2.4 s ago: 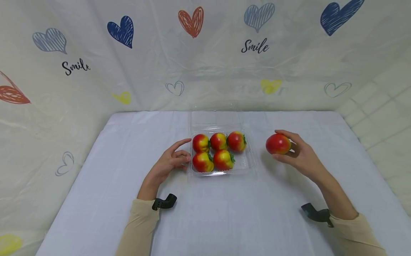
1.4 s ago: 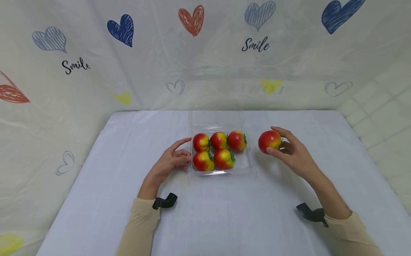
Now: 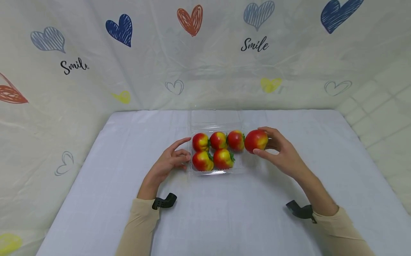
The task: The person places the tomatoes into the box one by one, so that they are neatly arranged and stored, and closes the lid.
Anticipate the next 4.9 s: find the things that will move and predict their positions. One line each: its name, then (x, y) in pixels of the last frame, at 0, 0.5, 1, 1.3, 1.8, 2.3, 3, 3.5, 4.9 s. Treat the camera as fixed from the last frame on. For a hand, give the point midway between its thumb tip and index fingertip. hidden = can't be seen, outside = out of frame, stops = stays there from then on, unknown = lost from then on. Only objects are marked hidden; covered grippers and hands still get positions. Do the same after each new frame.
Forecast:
red and yellow tomato: (256, 142) (251, 144) (247, 147) (245, 149) (242, 152) (241, 155) (241, 157) stops
left hand: (195, 147) (195, 147) (196, 147) (196, 148) (195, 148) (195, 148) (195, 147) (196, 148) (192, 136)
right hand: (262, 140) (257, 142) (254, 145) (252, 148) (247, 152) (246, 155) (247, 156) (247, 156) (256, 129)

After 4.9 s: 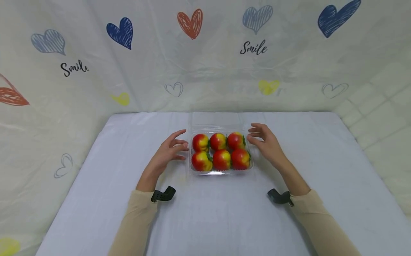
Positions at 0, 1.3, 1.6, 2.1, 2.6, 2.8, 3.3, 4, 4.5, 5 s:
left hand: (191, 137) (195, 129) (194, 128) (194, 128) (194, 128) (194, 128) (195, 121) (193, 108) stops
right hand: (255, 130) (251, 127) (251, 127) (251, 126) (252, 126) (253, 126) (254, 125) (253, 125) (254, 122) (258, 114)

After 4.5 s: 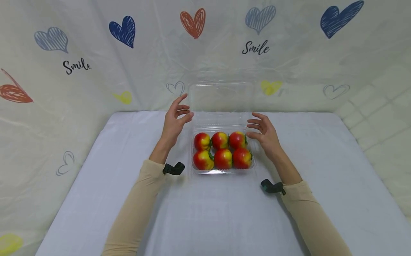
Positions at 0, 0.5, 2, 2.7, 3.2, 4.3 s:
red and yellow tomato: (242, 159) (242, 159) (242, 154) (242, 150) (242, 150) (242, 146)
clear plastic box with hinged lid: (222, 150) (222, 150) (222, 145) (223, 141) (223, 140) (224, 137)
left hand: (195, 104) (194, 105) (194, 106) (194, 116) (195, 125) (198, 138)
right hand: (255, 122) (259, 114) (266, 107) (266, 116) (266, 124) (266, 135)

